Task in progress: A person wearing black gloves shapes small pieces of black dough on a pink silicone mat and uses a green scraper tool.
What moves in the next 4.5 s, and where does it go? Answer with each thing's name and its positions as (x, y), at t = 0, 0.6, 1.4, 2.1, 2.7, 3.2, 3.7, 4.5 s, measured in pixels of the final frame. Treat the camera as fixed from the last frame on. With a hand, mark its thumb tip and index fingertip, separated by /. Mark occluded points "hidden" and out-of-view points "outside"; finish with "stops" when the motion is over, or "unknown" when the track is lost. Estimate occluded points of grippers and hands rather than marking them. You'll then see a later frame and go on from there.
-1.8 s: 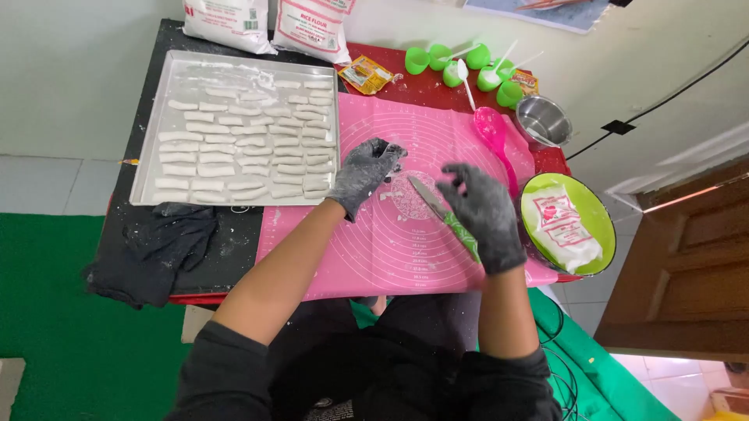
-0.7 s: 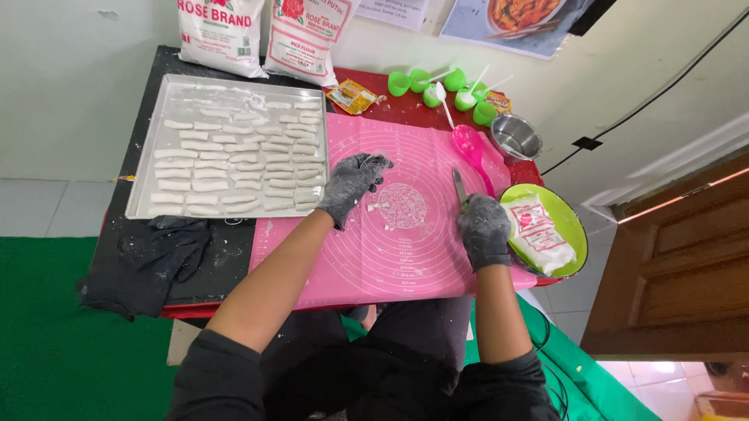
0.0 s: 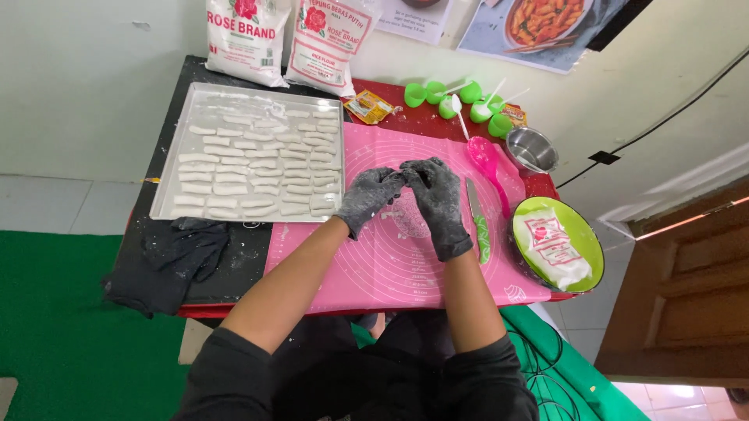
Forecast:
right hand: (404, 170)/(405, 166) (409, 170)/(407, 171) (424, 166)/(424, 165) (421, 174)/(418, 171) (415, 178)/(413, 173) (415, 175)/(412, 172) (423, 173)/(419, 171) (411, 179)/(408, 176)

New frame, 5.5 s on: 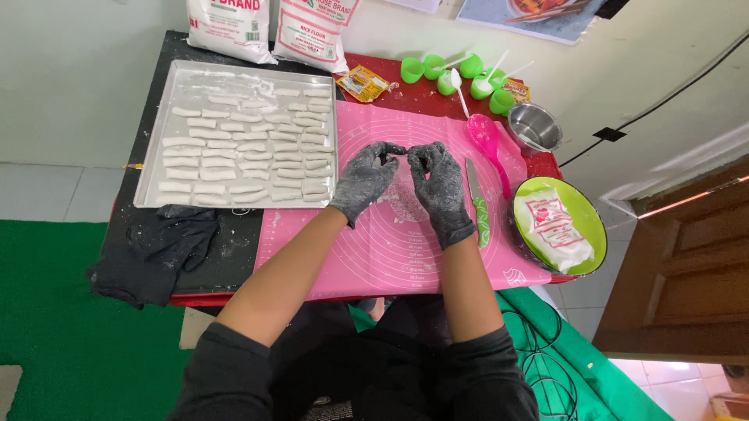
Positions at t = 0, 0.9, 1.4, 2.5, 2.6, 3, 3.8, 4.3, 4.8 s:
left hand: (403, 159)/(401, 149) (398, 161)/(399, 156) (402, 165)/(404, 165) (398, 159)/(397, 161) (402, 159)/(399, 159) (407, 168)/(409, 166) (404, 168)/(407, 169) (408, 168)/(403, 170) (405, 171)/(411, 168)

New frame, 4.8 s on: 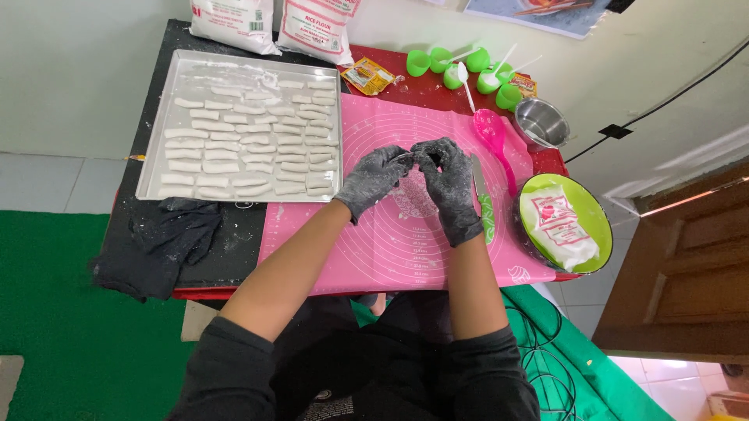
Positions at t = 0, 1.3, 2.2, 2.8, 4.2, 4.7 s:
left hand: (409, 165)/(416, 162) (412, 167)/(413, 170) (395, 161)/(395, 157) (403, 162)/(399, 154) (410, 158)/(406, 152) (411, 158)/(408, 146)

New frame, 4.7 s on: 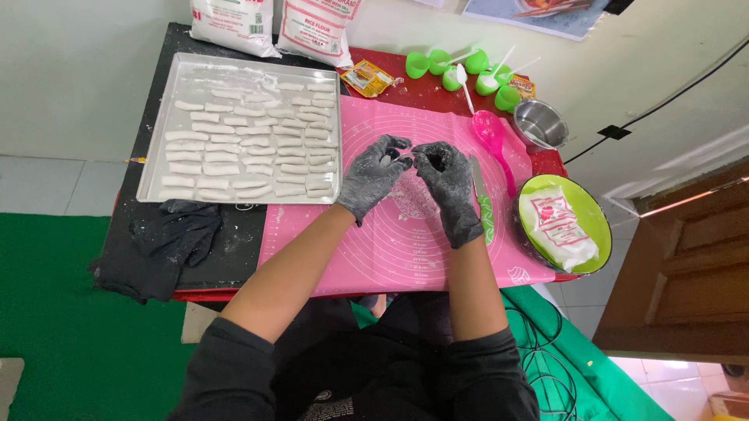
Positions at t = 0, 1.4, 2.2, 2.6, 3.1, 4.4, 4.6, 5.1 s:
left hand: (411, 159)/(408, 147) (406, 158)/(403, 153) (392, 153)/(396, 153) (394, 154)/(402, 150) (403, 148)/(403, 146) (397, 153)/(405, 143) (398, 154)/(406, 141) (402, 146)/(404, 133)
right hand: (416, 155)/(416, 150) (424, 151)/(427, 145) (413, 155)/(418, 152) (423, 151)/(425, 147) (417, 151)/(422, 147) (434, 146)/(436, 148) (434, 145)/(436, 149) (425, 145)/(427, 147)

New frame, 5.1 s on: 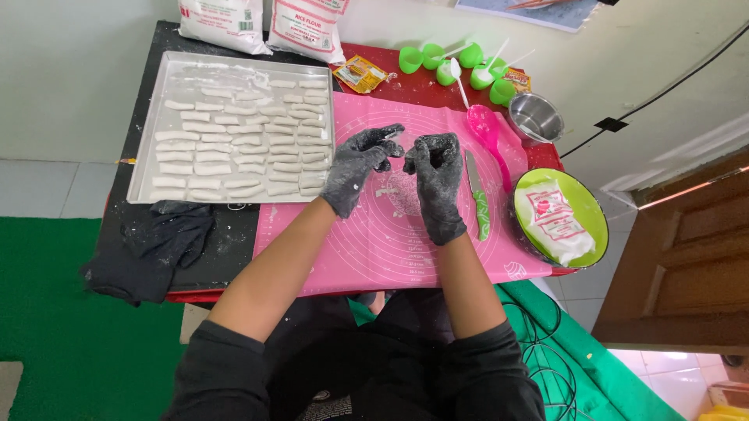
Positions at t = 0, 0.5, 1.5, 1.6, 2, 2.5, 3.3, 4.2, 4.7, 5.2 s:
small lump of white dough: (392, 136) (389, 136) (391, 143) (391, 144) (391, 145) (375, 167) (382, 172) (389, 186) stops
left hand: (395, 143)/(397, 130) (398, 139)/(393, 132) (395, 139)/(396, 139) (389, 140)/(392, 143) (392, 138)/(398, 141) (388, 143)/(392, 148) (392, 157)/(398, 153) (398, 138)/(399, 159) (391, 150)/(397, 143) (371, 118)/(376, 125)
right hand: (419, 142)/(420, 144) (418, 143)/(420, 145) (417, 142)/(420, 144) (418, 142)/(420, 144) (416, 143)/(419, 145) (416, 143)/(417, 146) (406, 150)/(411, 147) (459, 152)/(467, 146) (405, 161)/(405, 154) (374, 187)/(376, 176)

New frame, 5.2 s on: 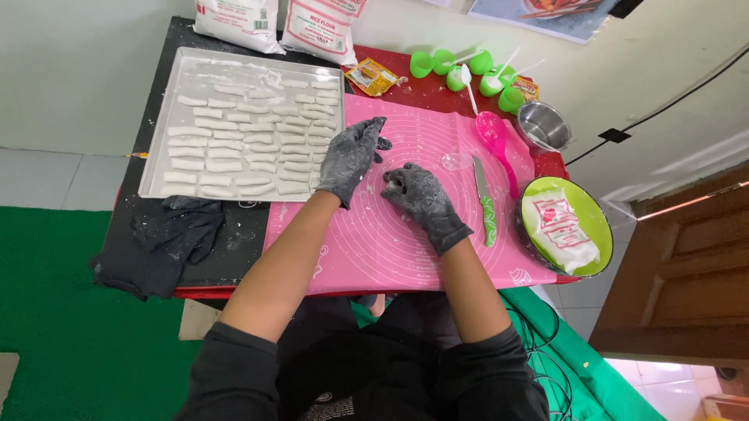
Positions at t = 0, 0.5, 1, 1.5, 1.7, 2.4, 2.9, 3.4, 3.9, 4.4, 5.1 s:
small lump of white dough: (391, 186) (369, 180) (371, 194) (392, 176) (407, 200) (424, 184) (424, 199) (423, 197) (445, 197) (438, 198) (445, 187)
left hand: (382, 121)/(386, 127) (370, 119)/(373, 117) (372, 129)/(371, 119) (373, 134)/(374, 121) stops
right hand: (381, 189)/(383, 178) (363, 182)/(361, 168) (361, 197)/(360, 182) (380, 178)/(377, 169) (399, 199)/(394, 190) (416, 180)/(415, 173) (441, 229)/(416, 200) (415, 203)/(416, 185) (443, 196)/(440, 185) (435, 202)/(446, 194) (438, 186)/(438, 176)

